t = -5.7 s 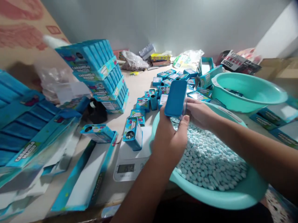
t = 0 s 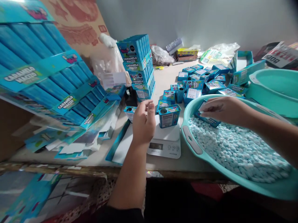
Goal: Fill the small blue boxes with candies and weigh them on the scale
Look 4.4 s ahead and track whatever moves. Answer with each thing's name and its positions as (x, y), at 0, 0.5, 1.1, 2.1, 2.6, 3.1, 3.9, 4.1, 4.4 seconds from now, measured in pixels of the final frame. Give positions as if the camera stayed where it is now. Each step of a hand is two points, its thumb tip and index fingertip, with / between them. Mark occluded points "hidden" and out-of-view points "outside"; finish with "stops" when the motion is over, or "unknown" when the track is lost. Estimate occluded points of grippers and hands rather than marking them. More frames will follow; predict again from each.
left hand: (153, 104)/(154, 101) (149, 102)/(152, 101) (153, 103)/(155, 102) (151, 103)/(152, 102) (150, 103)/(151, 102) (151, 103)/(153, 103) (146, 102)/(142, 97) (146, 103)/(143, 98) (149, 103)/(147, 99)
right hand: (201, 114)/(200, 114) (160, 98)/(159, 98) (158, 105)/(160, 103) (187, 109)/(183, 110) (201, 135)/(198, 134) (194, 113)/(195, 113) (176, 106)/(171, 108) (201, 132)/(196, 129) (202, 143)/(195, 137)

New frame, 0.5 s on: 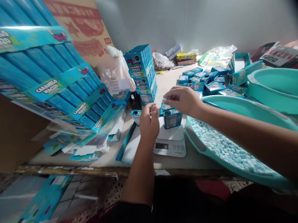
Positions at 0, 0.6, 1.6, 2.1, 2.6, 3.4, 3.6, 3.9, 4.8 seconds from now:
left hand: (155, 105)/(157, 104) (158, 106)/(160, 105) (156, 106)/(157, 105) (155, 106)/(156, 105) (156, 106)/(158, 106) (151, 105)/(148, 101) (152, 106)/(148, 101) (155, 106)/(152, 103) (154, 105)/(153, 103)
right hand: (164, 101)/(163, 101) (163, 107)/(164, 105) (190, 110)/(185, 111) (204, 134)/(201, 133) (196, 113)/(197, 114) (179, 107)/(174, 110) (204, 131)/(199, 129) (206, 141)/(199, 136) (184, 104)/(180, 106)

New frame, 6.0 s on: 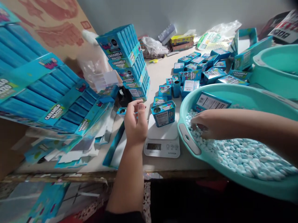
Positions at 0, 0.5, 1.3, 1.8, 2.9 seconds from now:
small blue candy box: (163, 114) (163, 114) (162, 115) hidden (129, 119)
left hand: (141, 104)/(143, 102) (147, 104)/(147, 102) (154, 108)/(153, 105) unknown
right hand: (204, 132)/(201, 133) (208, 133)/(202, 136) (208, 134)/(200, 134) (209, 135)/(200, 134) (205, 136)/(194, 131)

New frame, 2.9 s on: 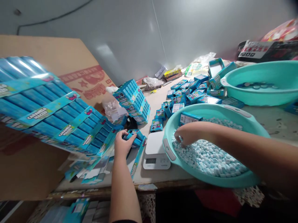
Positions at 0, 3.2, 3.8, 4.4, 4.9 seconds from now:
small blue candy box: (190, 120) (180, 107) (180, 108) (189, 114) (188, 114)
left hand: (135, 134)/(128, 136) (173, 109)/(169, 109) (178, 114)/(174, 109) (186, 120)/(183, 114) (186, 119)/(180, 113)
right hand: (184, 147)/(179, 144) (190, 134)/(190, 127) (185, 129)/(192, 131) unknown

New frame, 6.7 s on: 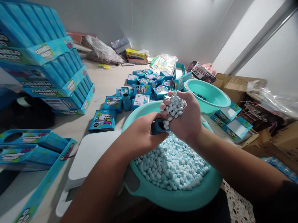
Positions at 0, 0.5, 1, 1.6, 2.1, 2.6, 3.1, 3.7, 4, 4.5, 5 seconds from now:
small blue candy box: (159, 127) (158, 126) (159, 126) (159, 126) (158, 125) (153, 126) (155, 127) (156, 126) (151, 123) (150, 124) (151, 126)
handful of pale blue candies: (173, 108) (170, 111) (167, 113) (166, 122) hidden hidden hidden hidden hidden hidden hidden
left hand: (167, 133)/(168, 121) (169, 131)/(169, 126) (168, 131)/(169, 124) (168, 130)/(166, 125) (170, 126)/(166, 121) (159, 116)/(152, 108) (164, 124)/(162, 115) (165, 128)/(163, 116) (159, 119)/(152, 111) (156, 117)/(145, 116) (157, 120)/(147, 119)
right hand: (176, 92)/(171, 94) (178, 94)/(170, 95) (177, 92)/(170, 97) (177, 91)/(170, 98) (184, 82)/(160, 100) (164, 114)/(162, 117) (162, 118)/(156, 123) (165, 114)/(159, 106) (173, 119)/(170, 117) (167, 191)/(155, 141) (165, 174)/(157, 143)

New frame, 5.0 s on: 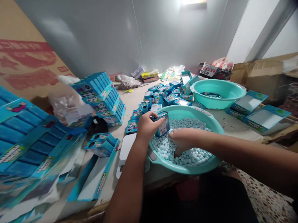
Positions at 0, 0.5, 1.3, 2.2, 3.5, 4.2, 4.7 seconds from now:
handful of pale blue candies: hidden hidden hidden (162, 104) (161, 113) (159, 115) hidden
left hand: (165, 118)/(158, 119) (165, 124)/(160, 120) (165, 125)/(162, 115) (166, 122)/(164, 117) stops
right hand: (177, 158)/(171, 138) (178, 155)/(175, 144) (175, 144)/(170, 138) (153, 102)/(157, 101) (154, 100)/(160, 103) (155, 97)/(158, 104) (159, 102)/(159, 111)

